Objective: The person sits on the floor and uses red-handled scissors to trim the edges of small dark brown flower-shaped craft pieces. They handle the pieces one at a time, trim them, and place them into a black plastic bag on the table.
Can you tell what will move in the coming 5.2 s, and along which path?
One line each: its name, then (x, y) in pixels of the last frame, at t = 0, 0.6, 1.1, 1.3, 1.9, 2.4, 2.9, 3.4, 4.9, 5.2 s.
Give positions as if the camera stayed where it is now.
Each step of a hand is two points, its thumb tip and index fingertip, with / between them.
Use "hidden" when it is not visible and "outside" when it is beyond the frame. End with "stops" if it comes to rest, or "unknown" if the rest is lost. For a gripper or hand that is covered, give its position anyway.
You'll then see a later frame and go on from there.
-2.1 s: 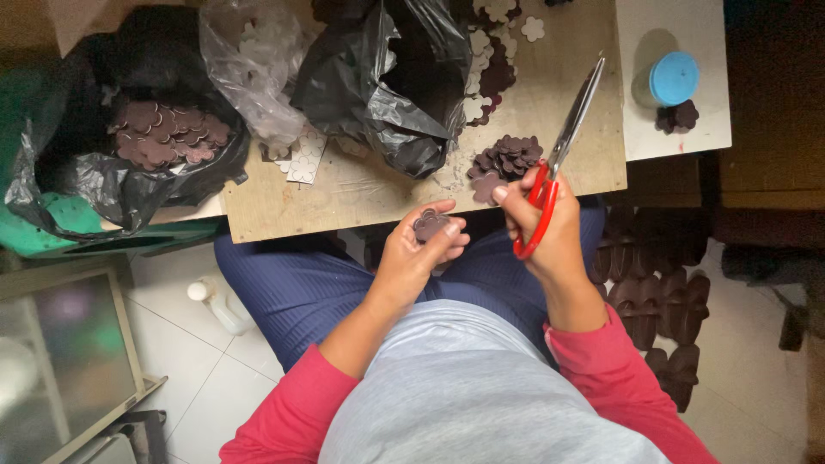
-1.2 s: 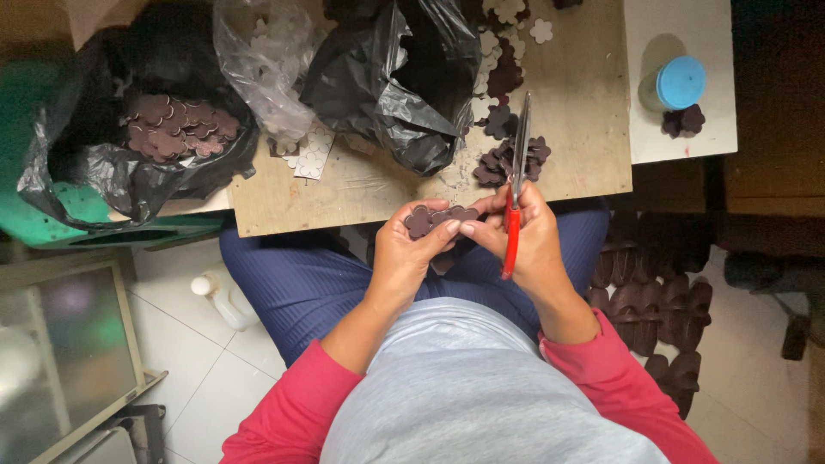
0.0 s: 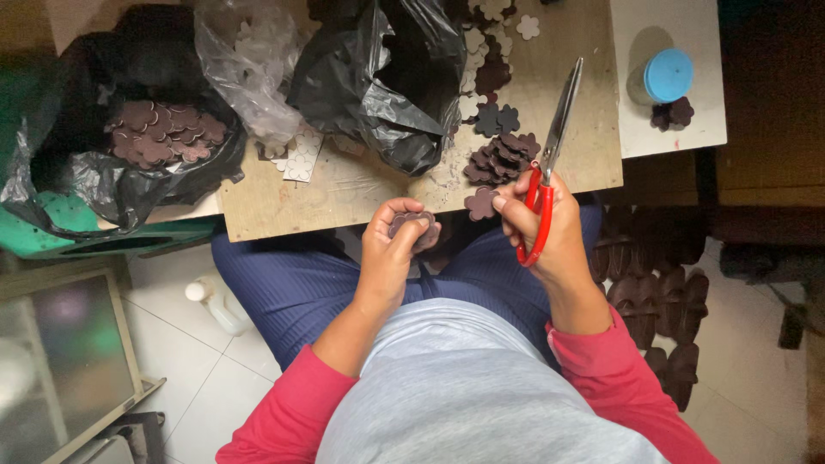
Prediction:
red-handled scissors: (545, 174) (483, 224) (509, 207) (481, 214) (451, 249) (452, 248) (451, 245) (451, 246) (580, 117) (511, 191)
brown flower cutout: (481, 202) (438, 226) (452, 218) (431, 212) (410, 213) (409, 212) (409, 210) (406, 209) hidden hidden
brown flower cutout: hidden hidden hidden hidden hidden hidden hidden hidden (412, 229) (421, 213)
small stack of brown flower cutouts: (412, 228) (402, 226) (422, 232) (398, 226) (379, 232) (378, 232) (377, 230) (375, 228) (407, 235) (397, 226)
left hand: (422, 219)/(420, 206) (428, 215)/(428, 210) (451, 226)/(449, 212) (426, 214)/(430, 206) (408, 218)/(411, 200) (408, 218)/(413, 201) (408, 217)/(412, 200) (401, 213)/(410, 201) (404, 225)/(415, 191) (418, 216)/(422, 194)
right hand: (498, 201)/(519, 187) (451, 249)/(466, 240) (464, 224)/(485, 218) (459, 239)/(463, 235) (442, 269)/(445, 263) (440, 264)/(450, 268) (441, 264)/(451, 267) (441, 262)/(454, 263) (540, 129)/(568, 120) (470, 215)/(497, 204)

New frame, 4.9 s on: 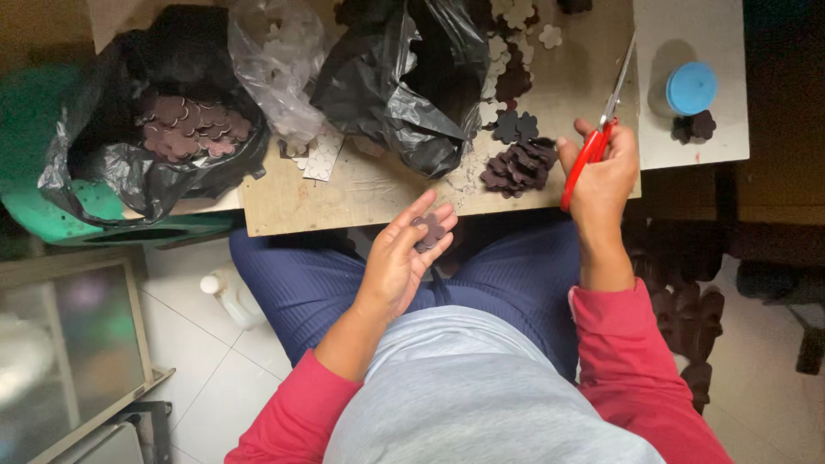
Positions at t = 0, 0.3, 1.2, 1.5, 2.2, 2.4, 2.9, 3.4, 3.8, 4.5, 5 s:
red-handled scissors: (601, 126) (529, 197) (486, 217) (458, 252) (460, 256) stops
brown flower cutout: (428, 231) (438, 215) (419, 228) stops
small stack of brown flower cutouts: (423, 237) (413, 227) (395, 236) (388, 231) stops
left hand: (421, 227)/(433, 194) (435, 218)/(439, 197) (422, 225)/(426, 208) (417, 219)/(414, 196) stops
right hand: (560, 137)/(588, 129) (486, 220)/(514, 209) (472, 236)/(464, 227) (449, 276)/(452, 263) (453, 279)/(459, 267) (453, 278)/(463, 268) (454, 275)/(466, 270) stops

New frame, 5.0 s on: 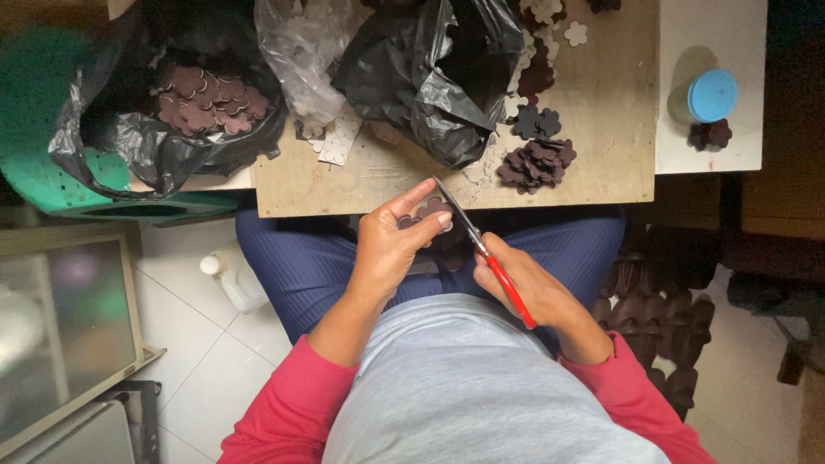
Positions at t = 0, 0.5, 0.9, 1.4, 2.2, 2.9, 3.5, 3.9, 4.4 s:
red-handled scissors: (481, 250) (489, 238) (530, 211) (633, 131) (488, 239) (482, 244) stops
brown flower cutout: (434, 213) (433, 211) (461, 222) (561, 146) hidden hidden hidden hidden hidden
small stack of brown flower cutouts: (407, 222) (407, 221) (430, 228) (431, 226) (423, 202) stops
left hand: (447, 218)/(435, 180) (443, 217)/(438, 189) (464, 223)/(466, 216) (422, 223)/(431, 178) (431, 207)/(429, 185) stops
right hand: (474, 270)/(486, 265) (482, 251)/(480, 261) (472, 235)/(501, 220) (573, 147)/(605, 144) (475, 266)/(490, 246) (465, 276)/(502, 244) (464, 278)/(504, 249) stops

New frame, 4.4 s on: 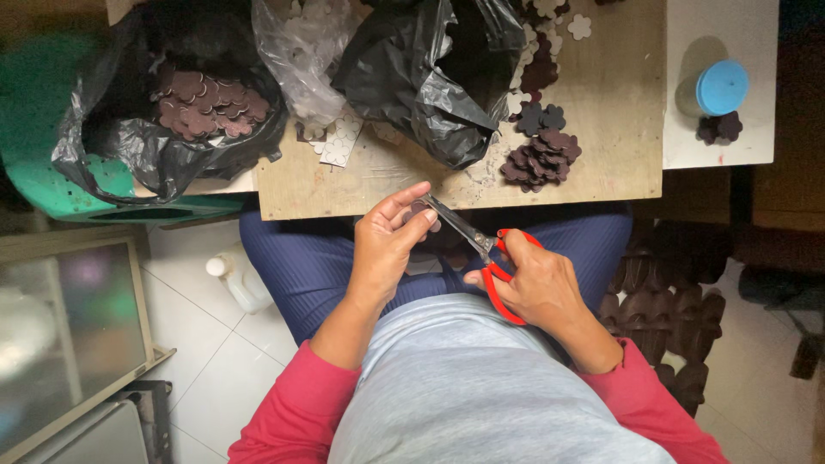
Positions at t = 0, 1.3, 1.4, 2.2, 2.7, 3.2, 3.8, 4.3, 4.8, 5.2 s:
red-handled scissors: (485, 246) (531, 213) (539, 214) (641, 114) outside outside outside outside (643, 27) (489, 203)
small stack of brown flower cutouts: (420, 206) (455, 223) (476, 233) (585, 131) stops
thick stack of brown flower cutouts: outside outside outside outside outside outside outside outside (569, 92) (456, 225)
left hand: (432, 215)/(428, 186) (453, 225)/(455, 196) (474, 237)/(477, 213) (507, 168)/(509, 149) (499, 181)/(480, 183) (501, 182)/(483, 182) (501, 182)/(483, 181) (499, 183)/(481, 181) (501, 181)/(480, 182) (400, 197)/(438, 184)
right hand: (468, 279)/(508, 254) (507, 231)/(509, 239) (501, 241)/(516, 233) (604, 127)/(630, 114) outside outside outside outside (567, 99)/(615, 55) (449, 247)/(468, 205)

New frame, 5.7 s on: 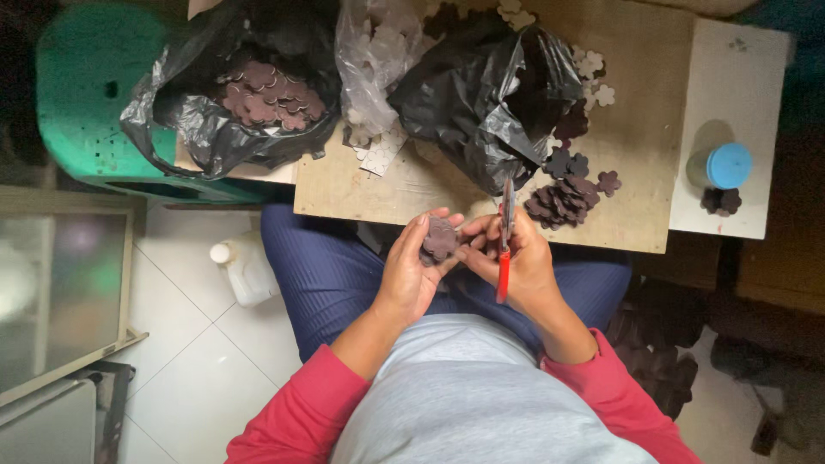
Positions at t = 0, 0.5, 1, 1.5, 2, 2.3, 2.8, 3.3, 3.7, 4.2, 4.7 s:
red-handled scissors: (505, 242) (518, 247) (561, 240) (567, 238) (571, 233) (591, 232) (580, 238) (586, 238) (651, 188) (573, 245) (556, 251)
thick stack of brown flower cutouts: (438, 241) (460, 256) (450, 249) (454, 248) (451, 249) (452, 250) (455, 252) (455, 248) (470, 251) (479, 259) (479, 272)
brown flower cutout: hidden hidden (483, 256) (486, 251) (508, 243) (500, 243) (506, 246) (521, 239) (587, 189) (596, 190) (596, 190)
brown flower cutout: hidden hidden hidden hidden hidden hidden hidden hidden hidden (507, 246) (511, 272)
left hand: (419, 221)/(442, 212) (454, 238)/(468, 221) (480, 249)/(480, 238) (481, 241)/(478, 235) (457, 222)/(467, 224) (490, 246)/(489, 241) (494, 247)/(493, 244) (487, 241)/(490, 242) (471, 248)/(493, 216) (496, 250)/(506, 235) (513, 292)/(518, 267)
right hand: (460, 252)/(490, 237) (480, 252)/(505, 245) (516, 246)/(536, 242) (521, 248)/(538, 241) (518, 251)/(543, 241) (540, 238)/(561, 234) (528, 251)/(550, 241) (537, 244)/(563, 238) (606, 191)/(628, 191) (524, 255)/(553, 248) (527, 273)/(554, 258)

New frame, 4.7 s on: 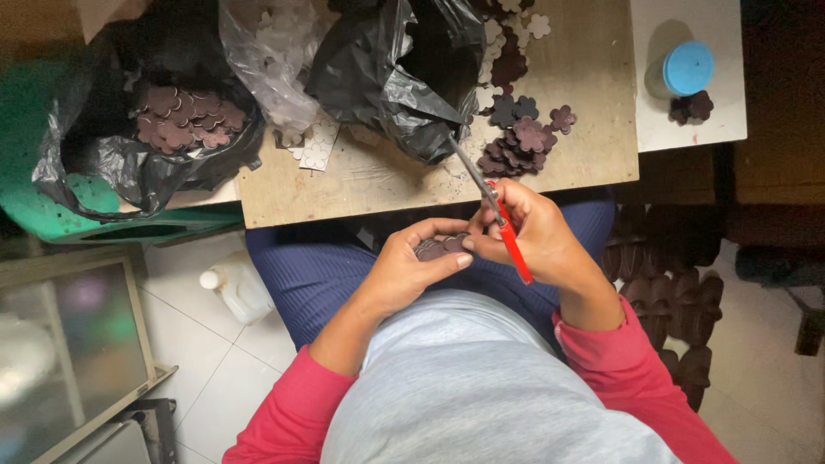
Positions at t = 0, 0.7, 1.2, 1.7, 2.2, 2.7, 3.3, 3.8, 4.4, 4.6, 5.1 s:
red-handled scissors: (496, 209) (521, 188) (497, 202) (495, 201) (514, 192) (458, 244) (456, 242) (456, 243) (480, 223) (497, 205) (537, 182)
thick stack of brown flower cutouts: (432, 247) (410, 230) (414, 235) (410, 233) (399, 232) (386, 231) (385, 231) (386, 231) (384, 228) (412, 235) (428, 233)
brown flower cutout: (456, 241) (433, 218) (449, 220) (445, 215) (432, 218) (417, 209) (415, 208) (417, 209) (416, 210) (446, 224) (474, 211)
left hand: (461, 261)/(465, 233) (432, 222)/(434, 217) (437, 221)/(448, 222) (438, 216)/(445, 214) (431, 219)/(431, 217) (416, 214)/(412, 191) (416, 214)/(411, 189) (416, 214)/(412, 191) (416, 214)/(413, 192) (443, 226)/(446, 209) (447, 225)/(454, 214)
right hand: (472, 238)/(495, 217) (474, 215)/(498, 201) (453, 231)/(485, 211) (451, 227)/(476, 210) (474, 216)/(487, 206) (451, 268)/(450, 257) (446, 260)/(458, 259) (445, 259)/(457, 257) (468, 239)/(469, 249) (459, 229)/(474, 222) (486, 212)/(511, 198)

